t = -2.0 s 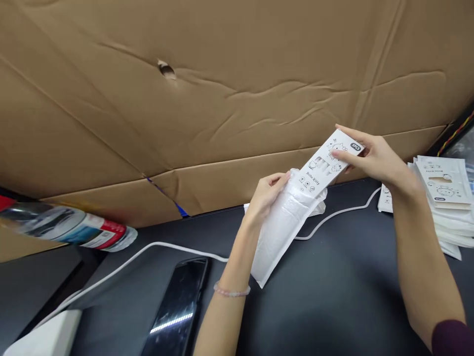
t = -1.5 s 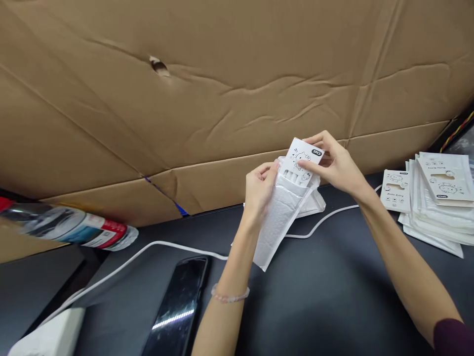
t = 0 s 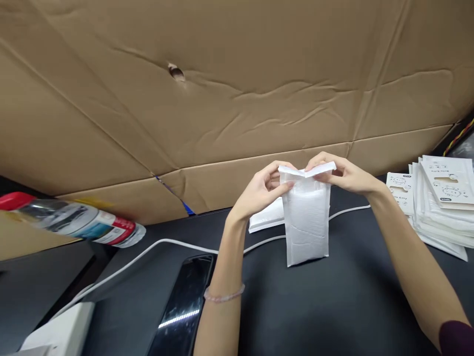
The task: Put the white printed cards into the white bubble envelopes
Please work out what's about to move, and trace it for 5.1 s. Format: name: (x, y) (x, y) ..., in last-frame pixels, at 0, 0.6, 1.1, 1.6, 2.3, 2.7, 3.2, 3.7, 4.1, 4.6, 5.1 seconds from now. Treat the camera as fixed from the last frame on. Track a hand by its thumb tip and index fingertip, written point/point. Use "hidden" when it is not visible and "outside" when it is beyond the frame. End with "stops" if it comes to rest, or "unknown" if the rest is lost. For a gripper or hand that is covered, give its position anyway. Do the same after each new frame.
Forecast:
white bubble envelope: (307, 215) (311, 218) (324, 205) (332, 208) (340, 212) stops
white bubble envelope with torn flap: (271, 215) (271, 215) (271, 215) (285, 208) (289, 188) (278, 202) (282, 203) (289, 195) (274, 202) (271, 205) (255, 210)
left hand: (297, 183)/(299, 171) (302, 184)/(305, 184) (297, 167)/(300, 161) (306, 214)/(297, 191) (308, 200)/(305, 168) (294, 216)/(293, 174) (287, 212)/(297, 178) (287, 213)/(290, 182) (275, 211)/(279, 196) (272, 215)/(274, 200) (258, 217)/(260, 202)
right hand: (315, 177)/(305, 173) (324, 190)/(306, 183) (332, 169)/(338, 176) unknown

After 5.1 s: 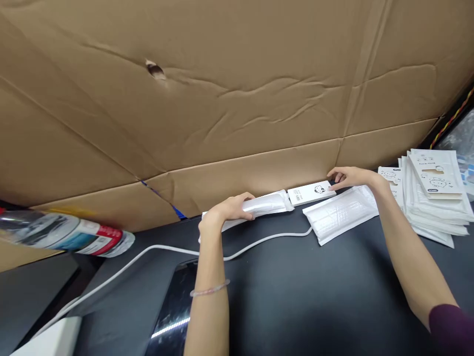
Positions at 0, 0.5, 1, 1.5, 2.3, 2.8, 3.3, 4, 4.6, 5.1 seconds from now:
white bubble envelope: (343, 213) (352, 212) (342, 196) (308, 180) (280, 174) (286, 177) (286, 177) (273, 180) (287, 231) (296, 247)
white bubble envelope with torn flap: (249, 211) (259, 200) (274, 212) (274, 212) (274, 212) (274, 212) (274, 212) (274, 212) (274, 212) (269, 210)
white card with printed icons: hidden hidden hidden hidden hidden hidden hidden (326, 157) (350, 143) (334, 162)
left hand: (252, 217)/(254, 202) (265, 213)/(258, 186) (335, 228)/(329, 177) (304, 201)/(304, 166) (266, 192)/(274, 161) (270, 194)/(287, 160) (272, 192)/(287, 159) (267, 196)/(268, 169) (290, 244)/(285, 214) (294, 218)/(290, 183)
right hand: (331, 190)/(329, 179) (364, 189)/(365, 184) (349, 157)/(339, 148) (336, 150)/(337, 150) (308, 164)/(315, 170) (310, 183)/(328, 181) (302, 190)/(312, 191) (345, 144)/(348, 133) (368, 131)/(371, 129) (342, 148)/(342, 131)

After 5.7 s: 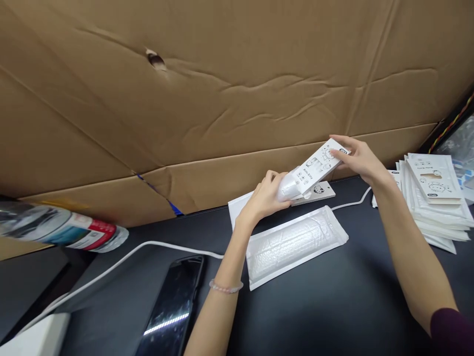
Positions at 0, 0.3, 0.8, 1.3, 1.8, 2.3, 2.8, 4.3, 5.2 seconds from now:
white bubble envelope: (294, 246) (294, 246) (294, 246) (294, 246) (294, 246) (294, 246) (294, 246) (294, 246) (309, 262)
white bubble envelope with torn flap: (267, 201) (268, 197) (270, 200) (269, 191) (277, 179) (293, 184) (296, 190) (256, 243) (225, 219)
white card with printed icons: (321, 166) (321, 161) (311, 163) (284, 165) hidden hidden hidden hidden hidden
white card with Hello Kitty face and barcode: (313, 193) (313, 193) (313, 193) (313, 193) (313, 193) (313, 193) (313, 193) (313, 191) (330, 171)
left hand: (291, 203)/(291, 175) (291, 201)/(289, 172) (299, 183)/(289, 166) (268, 155)/(271, 157) (274, 153)/(274, 154) (278, 163)/(278, 150) (283, 170)/(284, 164) (320, 249)/(320, 212) (341, 236)/(328, 216)
right hand: (328, 152)/(328, 138) (331, 144)/(332, 131) (320, 146)/(328, 138) (288, 164)/(291, 156) (282, 182)/(282, 185) (303, 163)/(295, 125) (304, 165)/(294, 151) (323, 204)/(327, 185) (336, 161)/(336, 147)

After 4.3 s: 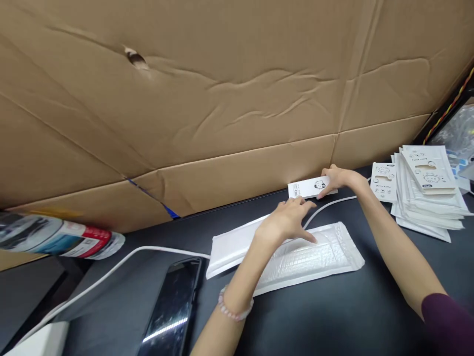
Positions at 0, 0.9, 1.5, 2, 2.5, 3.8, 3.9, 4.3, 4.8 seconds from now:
white bubble envelope: (305, 259) (306, 258) (291, 247) (286, 224) (283, 219) (271, 213) (266, 211) (264, 203) (287, 198)
white bubble envelope with torn flap: (246, 243) (216, 221) stops
white card with Hello Kitty face and barcode: (309, 188) (324, 167) (331, 149) (316, 144) (321, 149) (292, 155) (278, 166) hidden hidden
left hand: (317, 245)/(316, 208) (337, 231)/(324, 212) (319, 201)/(312, 212) (282, 164)/(287, 177) (287, 160)/(298, 173) (265, 147)/(277, 159) (262, 147)/(275, 157) (263, 143)/(276, 146) (277, 166)/(276, 151)
right hand: (319, 200)/(323, 181) (330, 157)/(329, 142) (338, 129)/(341, 118) (322, 132)/(324, 110) (330, 130)/(331, 119) (300, 140)/(307, 129) (294, 154)/(292, 140) (277, 197)/(272, 190) (295, 169)/(287, 129)

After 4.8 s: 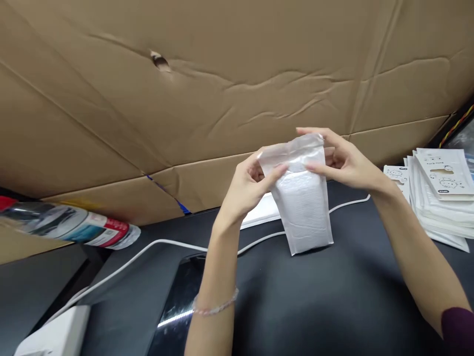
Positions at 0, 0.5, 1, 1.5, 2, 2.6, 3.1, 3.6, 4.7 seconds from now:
white bubble envelope: (301, 198) (305, 215) (313, 200) (325, 203) (326, 208) stops
white bubble envelope with torn flap: (261, 211) (261, 211) (261, 211) (257, 210) (265, 198) (278, 199) (282, 203) (276, 206) (290, 185)
left hand: (291, 166)/(289, 151) (301, 186)/(302, 182) (295, 179)/(294, 169) (284, 219)/(282, 190) (271, 177)/(279, 171) (278, 160)/(303, 171) (301, 213)/(307, 188) (296, 220)/(301, 188) (283, 205)/(285, 195)
right hand: (309, 170)/(301, 129) (318, 185)/(308, 181) (319, 168)/(322, 169) (340, 184)/(344, 184) (306, 198)/(298, 197) (294, 170)/(299, 164) unknown

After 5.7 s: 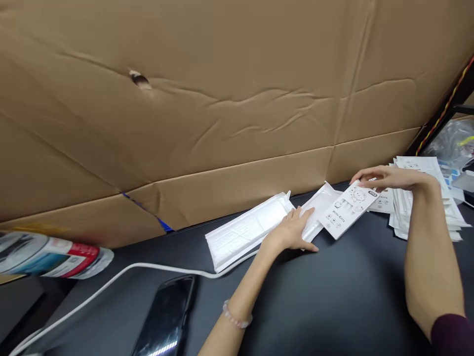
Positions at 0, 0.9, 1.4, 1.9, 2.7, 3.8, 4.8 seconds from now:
white bubble envelope: (315, 213) (283, 198) (282, 181) (275, 174) (268, 176) (300, 236) (300, 236)
white bubble envelope with torn flap: (249, 230) (249, 230) (249, 230) (249, 230) (249, 230) (257, 229) (260, 212)
white card with printed icons: (349, 209) (315, 253) (315, 253) (315, 253) (315, 253) (315, 253) hidden
left hand: (324, 251)/(314, 210) (262, 217)/(273, 191) (259, 201)/(266, 171) (252, 190)/(256, 158) (248, 189)/(249, 162) (286, 232)/(278, 199) (283, 213)/(281, 189)
right hand: (357, 191)/(350, 191) (317, 205)/(319, 207) (315, 175)/(306, 169) unknown

